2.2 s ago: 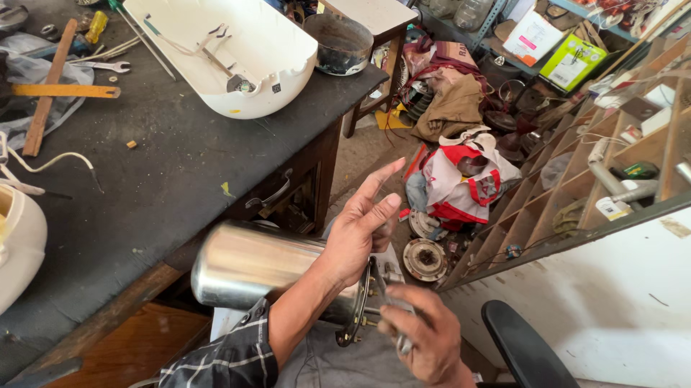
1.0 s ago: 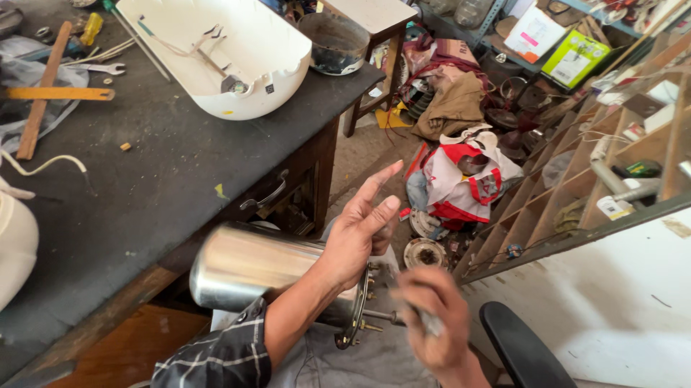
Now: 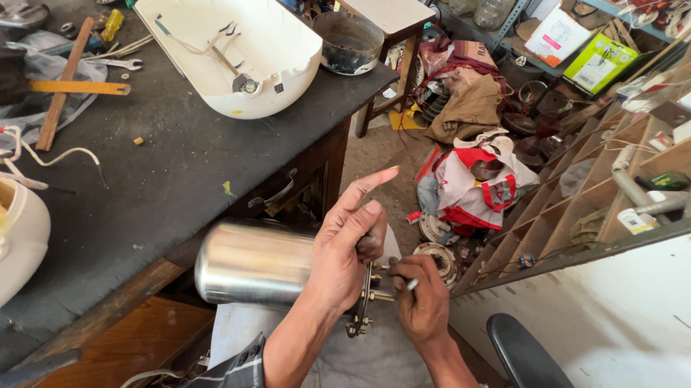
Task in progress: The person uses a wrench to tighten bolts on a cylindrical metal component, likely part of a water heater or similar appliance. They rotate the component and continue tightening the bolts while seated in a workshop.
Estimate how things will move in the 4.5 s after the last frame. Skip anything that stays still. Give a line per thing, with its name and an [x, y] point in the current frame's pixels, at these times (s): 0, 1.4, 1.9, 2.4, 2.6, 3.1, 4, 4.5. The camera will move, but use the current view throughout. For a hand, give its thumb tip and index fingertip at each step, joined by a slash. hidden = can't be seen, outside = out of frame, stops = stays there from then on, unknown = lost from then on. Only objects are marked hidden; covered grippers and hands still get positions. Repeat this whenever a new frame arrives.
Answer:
stainless steel cylindrical tank: [281, 268] [301, 262] [300, 262] [297, 263] [295, 263] [292, 264] stops
silver combination wrench: [401, 279] [399, 257] [398, 255] [423, 290] [403, 282] [394, 287] [412, 272] [397, 217]
dark steel wrench: [367, 262] [377, 231] [381, 238] [381, 239] [380, 239] [378, 238] hidden hidden
left hand: [376, 206]/[392, 174] [363, 199]/[382, 149] [386, 209]/[392, 160] [384, 193]/[391, 160] [387, 194]/[394, 159] [386, 193]/[392, 158] [386, 193]/[392, 158] [386, 199]/[388, 156]
right hand: [395, 273]/[395, 269] [399, 250]/[401, 250] [400, 249]/[400, 249] [408, 290]/[413, 283] [391, 291]/[396, 284] [385, 309]/[386, 296] [401, 270]/[402, 259] [407, 190]/[405, 198]

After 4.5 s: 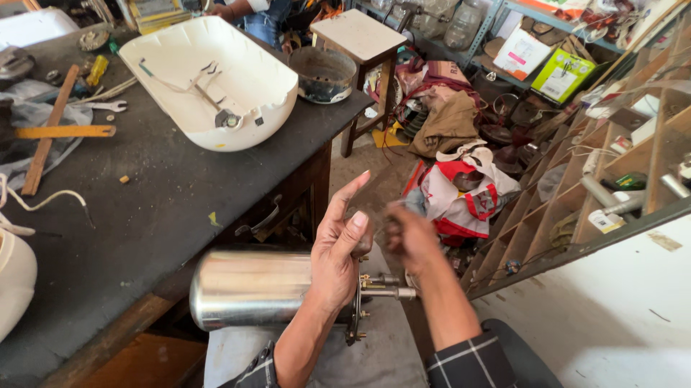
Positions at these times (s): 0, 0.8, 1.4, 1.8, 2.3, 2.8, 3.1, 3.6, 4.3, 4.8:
silver combination wrench: [383, 232] [392, 280] [390, 251] [387, 252] [410, 213] [388, 298] [387, 304] [383, 268] [373, 213] [431, 243]
left hand: [364, 217]/[365, 176] [361, 214]/[366, 178] [360, 213]/[364, 178] [364, 220]/[366, 178] [357, 214]/[359, 173] [357, 213]/[359, 174] [357, 212]/[361, 174] [354, 207]/[355, 170] [345, 207]/[335, 168] [344, 210]/[333, 170]
right hand: [391, 206]/[390, 213] [385, 282]/[388, 278] [390, 248]/[387, 250] [389, 245]/[388, 247] [423, 182]/[411, 196] [380, 304]/[382, 287] [373, 307]/[377, 291] [378, 262]/[379, 261] [362, 203]/[374, 216] [420, 230]/[411, 242]

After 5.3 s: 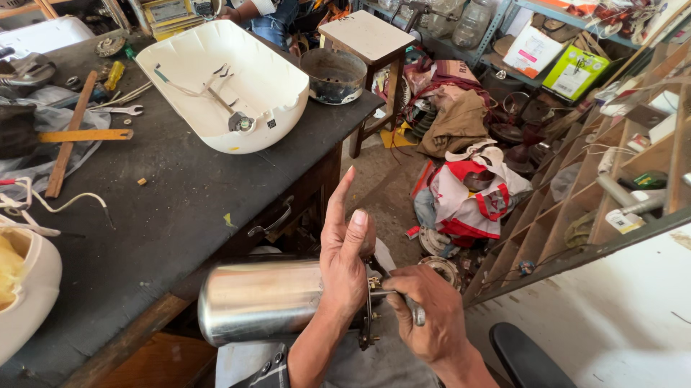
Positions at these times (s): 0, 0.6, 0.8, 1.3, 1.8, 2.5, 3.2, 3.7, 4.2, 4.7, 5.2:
silver combination wrench: [397, 291] [392, 273] [388, 265] [378, 239] [392, 241] [389, 237] [388, 239] [407, 259] [436, 321] [405, 335] [401, 251]
dark steel wrench: hidden hidden hidden hidden hidden [362, 273] [382, 321] [386, 360] [377, 355] [376, 359] [374, 366]
left hand: [362, 212]/[349, 171] [364, 213]/[350, 172] [356, 207]/[345, 169] [352, 201]/[339, 163] [355, 195]/[352, 164] [362, 240]/[368, 197] [396, 330]/[418, 293] [407, 361]/[418, 355] [391, 353]/[400, 361] [398, 353]/[395, 361] [389, 366]/[399, 368]
right hand: [385, 292]/[393, 283] [394, 279]/[407, 266] [397, 260]/[405, 254] [385, 219]/[391, 209] [401, 226]/[407, 210] [396, 219]/[401, 204] [394, 218]/[398, 200] [425, 254]/[417, 253] [435, 323]/[441, 310] [398, 364]/[413, 349] [424, 214]/[411, 229]

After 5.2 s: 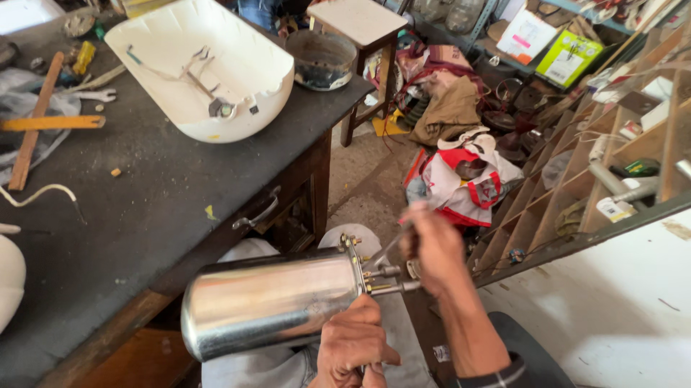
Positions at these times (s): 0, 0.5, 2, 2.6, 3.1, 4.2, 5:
stainless steel cylindrical tank: [273, 302] [273, 298] [272, 291] [273, 288] [275, 284] [272, 300] [276, 300]
silver combination wrench: [392, 244] [408, 325] [413, 315] [384, 284] [382, 262] [387, 299] [390, 296]
dark steel wrench: [362, 364] [361, 363] [350, 308] [353, 238] [348, 225] [351, 230] [356, 241]
left hand: [378, 364]/[388, 366] [382, 354]/[390, 364] [369, 303]/[383, 314] [352, 220]/[370, 205] [338, 187]/[352, 178] [358, 179]/[372, 182] [357, 189]/[366, 167]
right hand: [416, 205]/[402, 220] [405, 347]/[414, 332] [416, 319]/[414, 312] [372, 287]/[377, 275] [367, 265]/[372, 249] [375, 309]/[385, 295] [376, 301]/[387, 288]

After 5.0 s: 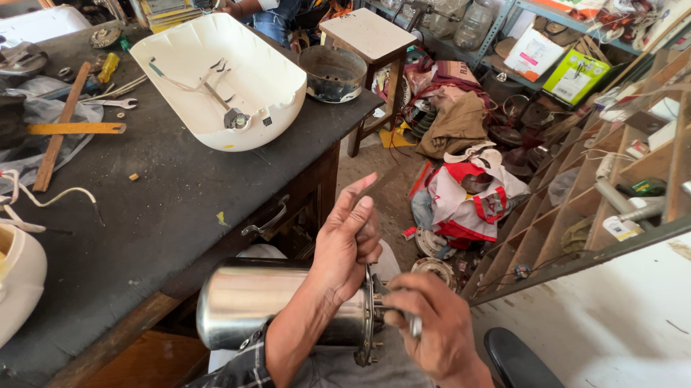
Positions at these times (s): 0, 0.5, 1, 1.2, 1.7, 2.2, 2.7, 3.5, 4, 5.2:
silver combination wrench: [396, 305] [390, 244] [408, 315] [403, 310] [400, 302] [401, 266] [416, 252] [399, 323] [390, 311] [396, 268]
dark steel wrench: [364, 250] [364, 249] [365, 235] [365, 234] [365, 224] [361, 227] [363, 225] [363, 227] [359, 227] [361, 236]
left hand: [366, 199]/[375, 178] [366, 196]/[376, 173] [373, 189]/[383, 170] [374, 189]/[382, 171] [362, 181]/[396, 187] [365, 187]/[398, 199] [365, 184]/[398, 195] [364, 184]/[397, 198] [362, 185]/[398, 198] [364, 194]/[397, 203]
right hand: [382, 310]/[392, 297] [394, 232]/[387, 244] [390, 317]/[401, 301] [384, 313]/[394, 297] [386, 293]/[407, 285] [396, 257]/[411, 243] [427, 241]/[432, 230] [385, 325]/[396, 333] [382, 309]/[395, 330] [403, 269]/[408, 263]

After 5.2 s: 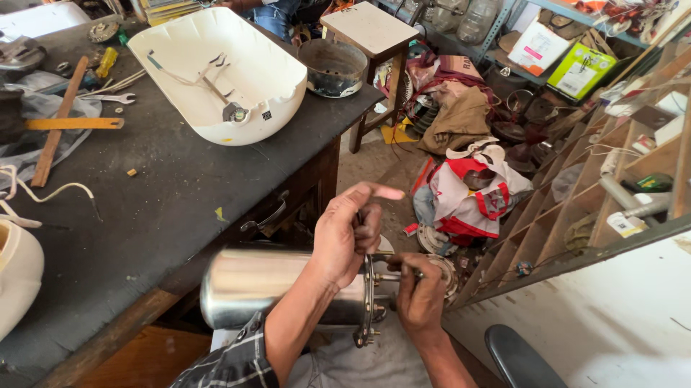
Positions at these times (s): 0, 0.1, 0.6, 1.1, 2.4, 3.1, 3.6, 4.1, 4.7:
stainless steel cylindrical tank: [286, 286] [288, 283] [295, 272] stops
silver combination wrench: [397, 262] [400, 259] [402, 245] [403, 243] [404, 284] [409, 217] [425, 280] [417, 271] [457, 242]
dark steel wrench: [362, 228] [363, 228] [368, 218] [375, 213] stops
left hand: [365, 186]/[398, 196] [364, 185]/[397, 199] [373, 174]/[401, 188] [383, 167]/[402, 188] stops
right hand: [404, 263]/[410, 257] [407, 260]/[410, 254] [407, 245]/[410, 237] [406, 241]/[410, 233] [398, 302]/[407, 306] [421, 195]/[424, 181] [420, 283]/[437, 285] [409, 269]/[416, 263] [463, 238]/[453, 240]

